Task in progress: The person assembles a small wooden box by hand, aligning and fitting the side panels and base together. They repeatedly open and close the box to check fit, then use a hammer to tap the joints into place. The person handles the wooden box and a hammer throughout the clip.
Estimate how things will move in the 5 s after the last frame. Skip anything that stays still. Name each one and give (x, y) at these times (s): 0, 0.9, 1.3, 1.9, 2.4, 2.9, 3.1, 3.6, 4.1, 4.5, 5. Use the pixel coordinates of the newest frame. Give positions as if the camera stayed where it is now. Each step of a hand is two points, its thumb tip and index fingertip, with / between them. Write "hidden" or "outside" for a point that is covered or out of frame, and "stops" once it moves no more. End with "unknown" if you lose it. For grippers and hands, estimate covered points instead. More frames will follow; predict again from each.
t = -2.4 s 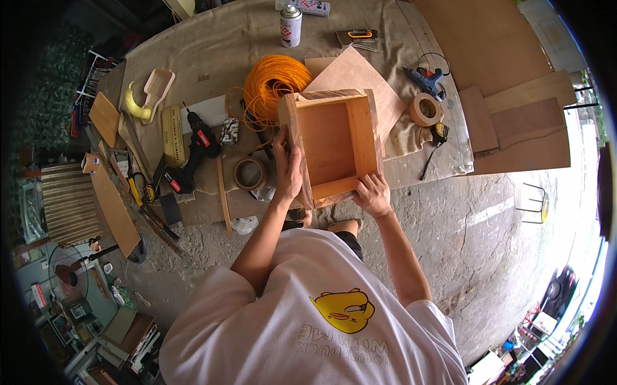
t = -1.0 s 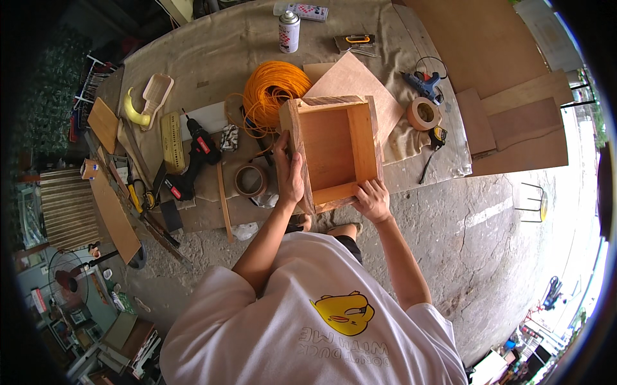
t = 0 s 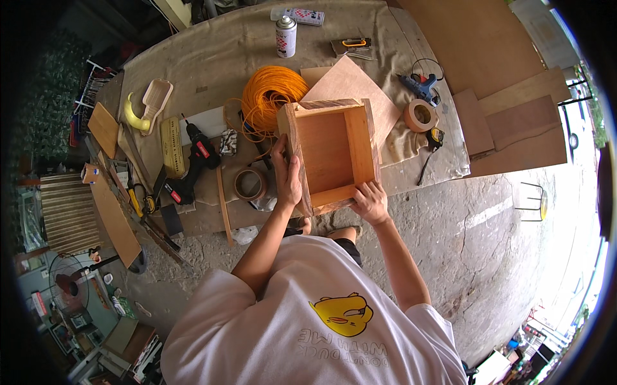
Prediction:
open wooden box: (329, 156) (327, 155) (332, 150) (329, 153) (248, 221) (181, 328) (174, 332) (158, 338) (146, 332) (118, 317) (118, 261)
left hand: (292, 157)/(285, 137) (294, 158)/(282, 140) (322, 166)/(291, 143) (296, 192)/(271, 165) (264, 290)/(233, 290) (191, 357)/(171, 338) (186, 366)/(164, 347) (180, 370)/(156, 355) (159, 357)/(140, 339) (115, 332)/(111, 319) (96, 281)/(85, 275)
right hand: (351, 202)/(353, 191) (350, 201)/(352, 189) (347, 205)/(351, 188) (353, 169)/(354, 156) (279, 213)/(271, 196) (191, 292)/(184, 281) (186, 302)/(184, 292) (177, 317)/(154, 293) (164, 315)/(139, 298) (132, 304)/(114, 298) (111, 243)/(108, 232)

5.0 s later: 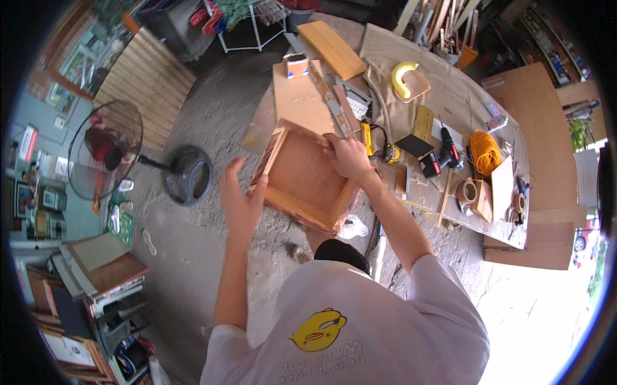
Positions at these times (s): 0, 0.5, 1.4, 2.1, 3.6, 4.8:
open wooden box: (307, 177) (299, 160) (306, 151) (313, 159) (297, 139) (298, 144)
hammer with black grip: (381, 187) (381, 187) (388, 172) (309, 128) (306, 131) (326, 128)
left hand: (267, 177)/(240, 156) (269, 146)/(260, 144) (266, 145)/(264, 128) (276, 167)/(272, 141) (254, 149)/(254, 121) (258, 152)/(259, 124)
right hand: (326, 151)/(327, 138) (339, 121)/(341, 115) (395, 178)/(399, 176) (306, 132)/(316, 128) (303, 135)/(307, 137) (349, 141)/(353, 148)

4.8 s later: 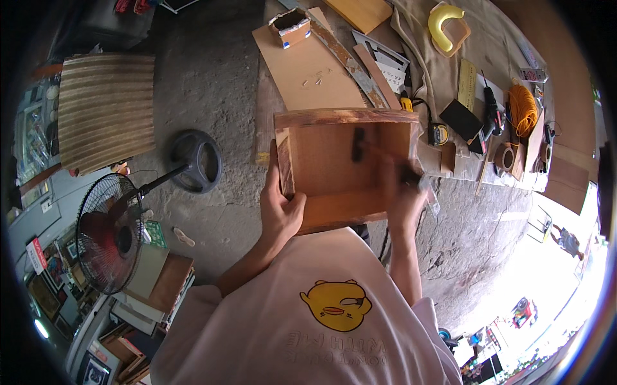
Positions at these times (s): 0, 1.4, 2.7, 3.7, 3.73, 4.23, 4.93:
open wooden box: (345, 170) (355, 142) (318, 156) stops
hammer with black grip: (386, 161) (343, 227) (409, 133) stops
left hand: (297, 193)/(282, 152) (296, 161)/(289, 103) (280, 160)/(269, 136) (287, 159)/(276, 138) (287, 159)/(276, 138) (282, 150)/(276, 136) (271, 148)/(273, 135)
right hand: (418, 185)/(420, 186) (384, 303)/(408, 281) (411, 145)/(416, 128) (366, 165)/(374, 158) (366, 165)/(374, 157) (366, 161)/(373, 151) (365, 161)/(373, 150)

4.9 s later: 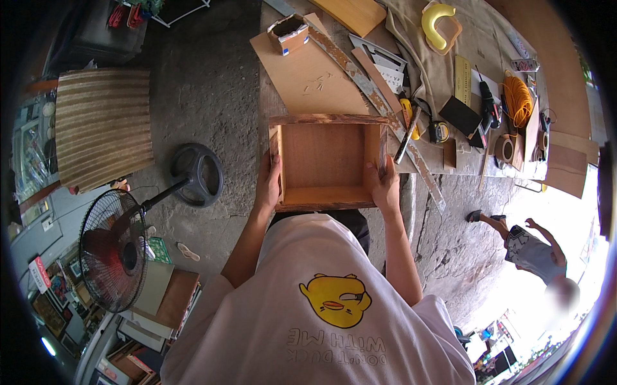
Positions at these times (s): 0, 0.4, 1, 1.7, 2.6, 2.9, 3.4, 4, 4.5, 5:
open wooden box: (328, 163) (328, 163) (328, 163) (330, 163) (332, 153) (329, 156) (326, 157) (328, 157) (371, 161) (389, 163)
left hand: (276, 156)/(276, 143) (276, 156)/(279, 145) (277, 156)/(278, 144) (269, 158)/(281, 147) (297, 166)/(272, 137) (312, 177)/(277, 141) (311, 177)/(277, 141) (313, 177)/(282, 141) (333, 185)/(329, 149) (356, 189)/(355, 156)
right hand: (370, 164)/(378, 153) (370, 164)/(378, 152) (370, 163)/(378, 153) (371, 164)/(377, 155) (378, 151)/(373, 145) (370, 154)/(366, 146) (368, 155)/(365, 147) (373, 152)/(372, 144) (388, 187)/(389, 164) (412, 189)/(414, 166)

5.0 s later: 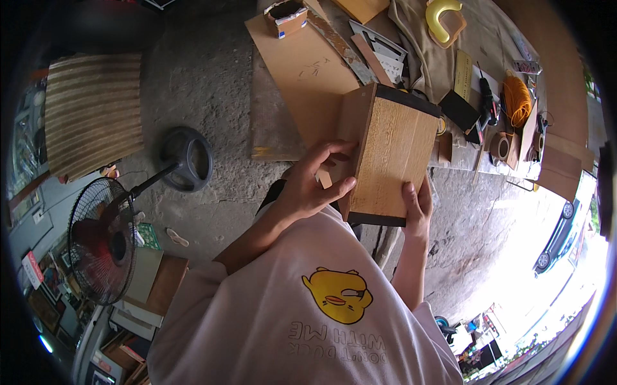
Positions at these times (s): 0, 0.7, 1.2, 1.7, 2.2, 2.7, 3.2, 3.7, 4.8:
open wooden box: (386, 155) (387, 155) (387, 155) (333, 147) (308, 144) (329, 151) (332, 156) (334, 153) (318, 144)
hammer with black grip: (406, 125) (406, 125) (406, 125) (406, 125) (412, 120) (341, 168) (339, 210) (341, 230) (408, 214)
left hand: (351, 180)/(351, 145) (369, 104)/(368, 78) (370, 102)/(369, 81) (291, 115)/(277, 80) (259, 138)/(252, 110) (289, 171)/(277, 144) (284, 191)/(277, 177) (286, 192)/(267, 163) (267, 190)/(247, 148)
right hand: (408, 183)/(410, 158) (406, 183)/(408, 155) (408, 181)/(408, 155) (382, 169)/(381, 153) (410, 136)/(410, 122) (352, 174)/(357, 167) (353, 242)/(362, 216) (347, 243)/(344, 224) (475, 282)/(441, 236)

